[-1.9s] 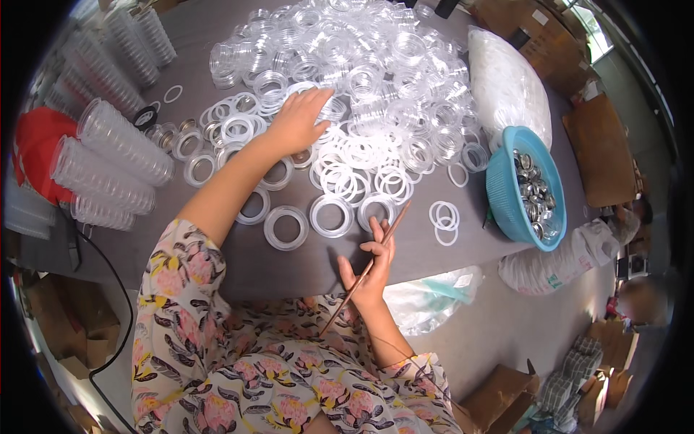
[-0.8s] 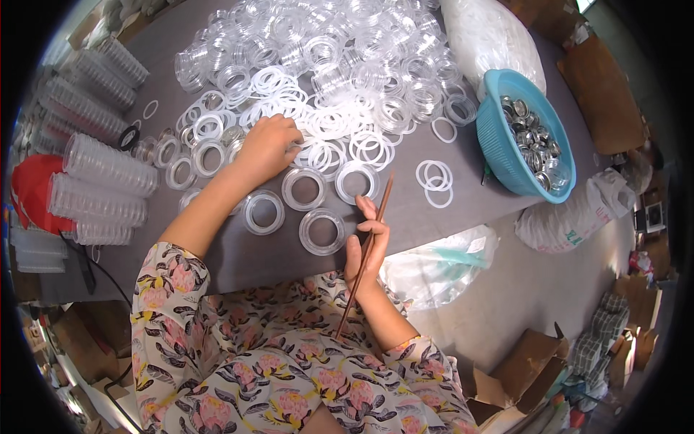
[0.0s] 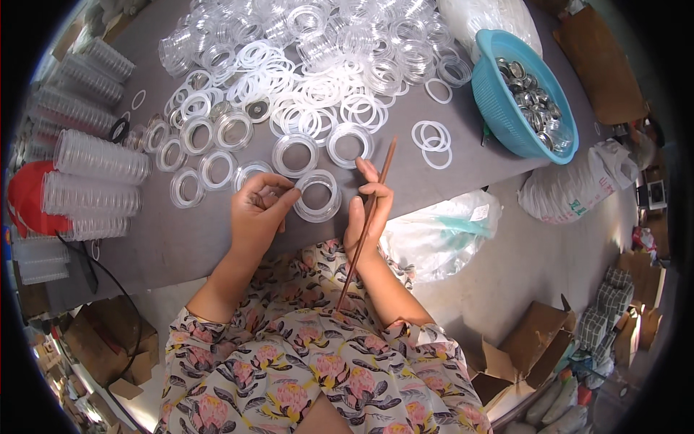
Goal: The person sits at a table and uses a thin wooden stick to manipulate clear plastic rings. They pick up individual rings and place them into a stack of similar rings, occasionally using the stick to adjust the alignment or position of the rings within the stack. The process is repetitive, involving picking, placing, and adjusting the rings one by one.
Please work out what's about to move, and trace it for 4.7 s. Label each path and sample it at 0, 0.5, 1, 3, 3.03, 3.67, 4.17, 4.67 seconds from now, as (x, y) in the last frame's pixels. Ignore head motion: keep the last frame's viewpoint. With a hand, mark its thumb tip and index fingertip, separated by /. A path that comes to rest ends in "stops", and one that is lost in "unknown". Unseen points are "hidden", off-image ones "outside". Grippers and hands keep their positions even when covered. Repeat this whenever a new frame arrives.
thin wooden stick: (367, 225) (366, 225) (363, 223) (287, 249) (293, 248) (281, 253) (289, 253) (288, 252)
white gasket ring: hidden hidden (320, 99) (161, 221) (155, 225) (216, 248) (201, 221) (200, 223)
clear plastic ring: hidden hidden hidden (260, 228) (264, 226) (248, 237) (256, 234) (255, 234)
left hand: (295, 191)/(289, 186) (312, 224)/(313, 215) (319, 110)/(316, 100) (181, 237)/(180, 226) (168, 236)/(166, 225) (213, 240)/(211, 222) (192, 213)/(198, 205) (217, 231)/(215, 222)

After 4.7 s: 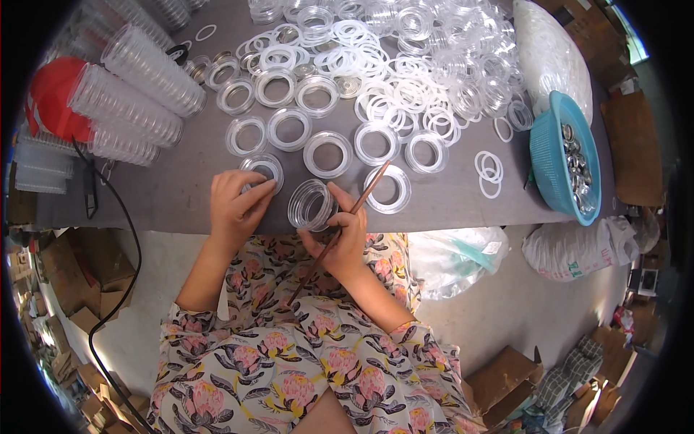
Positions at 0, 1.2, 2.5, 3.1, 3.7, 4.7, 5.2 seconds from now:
thin wooden stick: (338, 233) (325, 215) (336, 226) (335, 226) (331, 228) (387, 229) (384, 228)
clear plastic ring: (312, 205) (299, 176) stops
white gasket ring: hidden hidden (289, 162) (296, 177) stops
clear plastic ring: hidden hidden hidden (318, 23) (313, 26) (354, 185) (349, 186)
left hand: (267, 191)/(271, 180) (292, 207)/(295, 189) (265, 147)/(264, 140) (293, 193)/(295, 185) (306, 35)/(312, 23) (334, 185)/(351, 180) (355, 94)/(356, 87)
right hand: (303, 226)/(332, 220) (301, 217)/(320, 205) (311, 217)/(329, 216) (312, 216)/(328, 216) (306, 223)/(321, 227) (349, 219)/(381, 214) (350, 217)/(377, 216)

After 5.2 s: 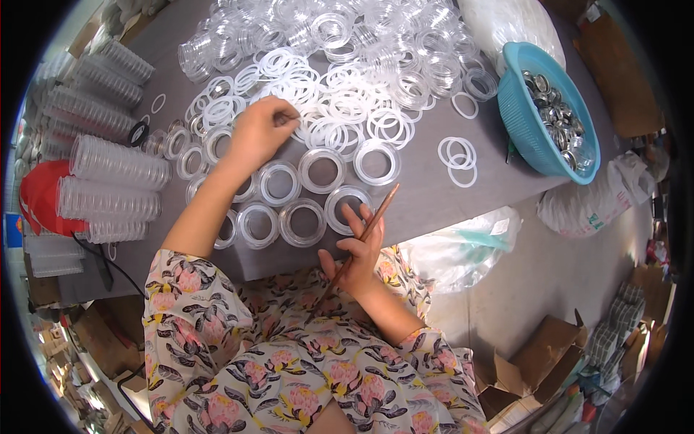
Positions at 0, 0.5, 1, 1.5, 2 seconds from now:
white gasket ring: (309, 123) (299, 209) (303, 220) stops
left hand: (294, 126)/(292, 118) (276, 205)/(276, 196) (301, 247)/(300, 234) (264, 104)/(258, 96) (271, 118)/(273, 109)

